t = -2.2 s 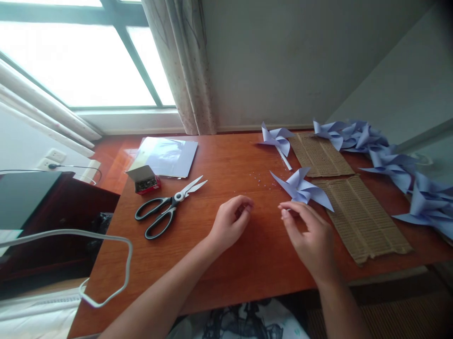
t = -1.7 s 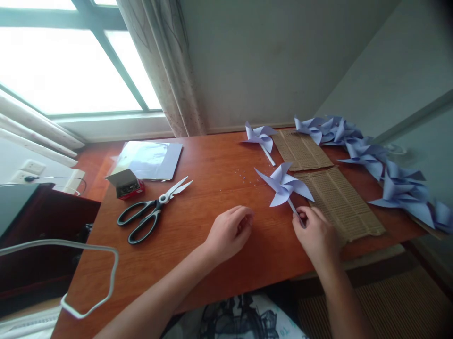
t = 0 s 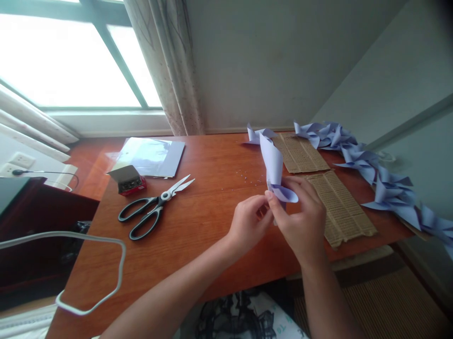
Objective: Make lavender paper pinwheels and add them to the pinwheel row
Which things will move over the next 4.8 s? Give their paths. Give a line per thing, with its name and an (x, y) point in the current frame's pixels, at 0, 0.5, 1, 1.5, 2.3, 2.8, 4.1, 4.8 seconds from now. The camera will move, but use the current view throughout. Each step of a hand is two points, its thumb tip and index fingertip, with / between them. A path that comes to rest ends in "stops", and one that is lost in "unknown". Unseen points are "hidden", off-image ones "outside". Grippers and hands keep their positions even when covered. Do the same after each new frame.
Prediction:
lavender paper pinwheel: (273, 171) (281, 174) (303, 178) (340, 190) (342, 192) (338, 189) (294, 128) (300, 122)
rolled paper stick: (273, 209) (274, 197) (280, 204) (165, 179) (171, 181) (191, 165) stops
left hand: (274, 208)/(276, 213) (276, 212)/(278, 215) (278, 216)/(277, 219) (154, 185)/(157, 181) (163, 181)/(162, 180) (241, 190)/(246, 191) (297, 169)/(292, 159) (298, 160)/(291, 151)
right hand: (273, 194)/(272, 183) (281, 190)/(279, 191) (298, 184)/(300, 187) (334, 195)/(340, 199) (337, 199)/(341, 204) (337, 196)/(339, 199) (299, 133)/(294, 130) (304, 130)/(300, 130)

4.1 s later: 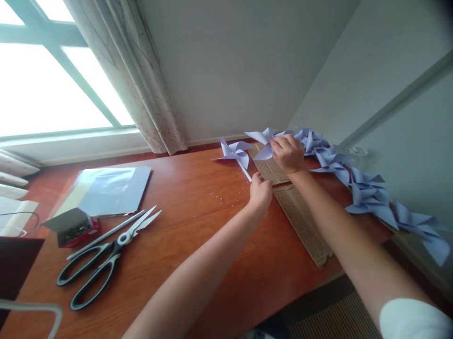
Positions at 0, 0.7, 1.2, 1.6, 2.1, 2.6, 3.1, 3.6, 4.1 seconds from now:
lavender paper pinwheel: (268, 141) (273, 134) (273, 142) (271, 142) (272, 141) (279, 137) (280, 141) (288, 140) (291, 139)
corrugated cardboard piece: (270, 168) (271, 164) (268, 163) (267, 165) (267, 165) (272, 168) (278, 170) stops
left hand: (274, 185)/(269, 174) (274, 176)/(267, 166) (267, 172)/(265, 163) (254, 179)/(259, 182) (247, 181)/(251, 185) unknown
right hand: (272, 146)/(268, 143) (278, 142)/(274, 142) (277, 151)/(275, 153) (274, 152)/(272, 153) (276, 152)/(273, 153) (281, 145)/(280, 149) (280, 146)/(281, 150) (283, 146)/(283, 146) (289, 143)/(291, 149)

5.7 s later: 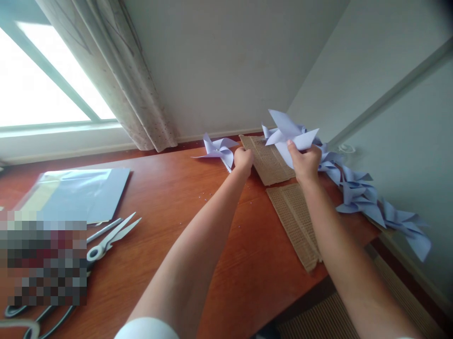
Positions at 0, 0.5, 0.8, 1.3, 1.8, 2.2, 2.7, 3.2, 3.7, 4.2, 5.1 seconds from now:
lavender paper pinwheel: (289, 135) (254, 136) (255, 138) (254, 139) (252, 140) (251, 141) (252, 140) (250, 141) stops
corrugated cardboard piece: (271, 162) (269, 172) (266, 172) (265, 173) (264, 173) (264, 174) (264, 174) (265, 174) (264, 178) stops
left hand: (252, 142)/(251, 142) (257, 154)/(258, 150) (257, 153)/(257, 150) (259, 157)/(257, 154) (257, 160)/(257, 156) (258, 159)/(255, 156) (258, 158)/(255, 156) (256, 159)/(255, 154) stops
right hand: (288, 142)/(289, 146) (262, 137)/(259, 141) (260, 141)/(258, 145) (259, 143)/(257, 148) (258, 144)/(256, 148) (256, 146)/(255, 149) (257, 145)/(256, 149) (257, 149)/(256, 150) (255, 152)/(254, 152) stops

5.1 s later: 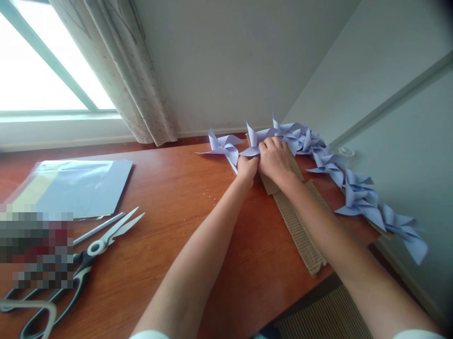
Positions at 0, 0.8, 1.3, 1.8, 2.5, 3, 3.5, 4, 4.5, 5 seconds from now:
corrugated cardboard piece: (269, 179) (280, 163) (278, 170) stops
square lavender paper sheet: (88, 188) (88, 188) (88, 188) (88, 188) (88, 188) (88, 188) (88, 188) (88, 188) (95, 178) (93, 179)
right hand: (262, 151)/(260, 150) (262, 182)/(271, 167) (270, 193)/(278, 177) (242, 236)/(241, 212) (215, 241)/(210, 224) (202, 232)/(197, 236) (201, 230)/(192, 231) (201, 231)/(192, 232) stops

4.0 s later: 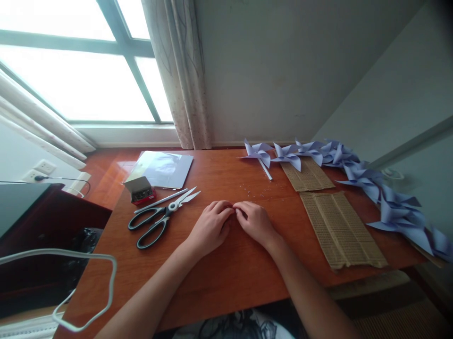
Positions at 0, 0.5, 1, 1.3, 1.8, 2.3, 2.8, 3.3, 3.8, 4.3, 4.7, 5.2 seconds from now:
square lavender paper sheet: (168, 169) (172, 162) (168, 164) (166, 163) (164, 162) (247, 187) (226, 224) (226, 239) (232, 243) (233, 238) (233, 236) (229, 233)
left hand: (228, 221)/(237, 215) (190, 176)/(187, 175) (185, 172)/(181, 173) (180, 171)/(176, 175) (185, 167)/(178, 171) (232, 207)/(237, 206) (202, 242)/(210, 241) (203, 251)/(211, 250) (207, 253)/(215, 257) (208, 255)/(215, 254) (212, 258)/(220, 249) (243, 285)/(248, 254)
right hand: (239, 210)/(231, 209) (238, 211)/(232, 212) (239, 211)/(232, 212) (238, 211)/(232, 212) (238, 212)/(232, 213) (252, 202)/(245, 183) (250, 211)/(251, 182) (257, 245)/(242, 235) (269, 253)/(251, 237) (249, 260)/(244, 241) (250, 248)/(243, 240) (244, 230)/(240, 220)

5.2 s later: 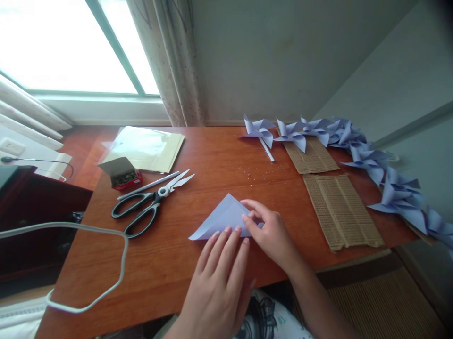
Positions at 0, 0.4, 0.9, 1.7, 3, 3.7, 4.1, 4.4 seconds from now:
square lavender paper sheet: (226, 218) (224, 218) (218, 218) (234, 243) (229, 247) (232, 233) (230, 226) (231, 225)
left hand: (244, 274)/(249, 243) (251, 266)/(247, 234) (251, 261)/(246, 231) (228, 213)/(227, 202) (230, 220)/(229, 225) (232, 219)/(228, 225) (227, 211)/(224, 219) (229, 211)/(225, 219)
right hand: (244, 217)/(239, 205) (236, 203)/(229, 195) (225, 205)/(222, 197) (236, 204)/(231, 205) (250, 275)/(242, 278) (241, 217)/(241, 218) (229, 205)/(229, 205) (230, 208)/(230, 209)

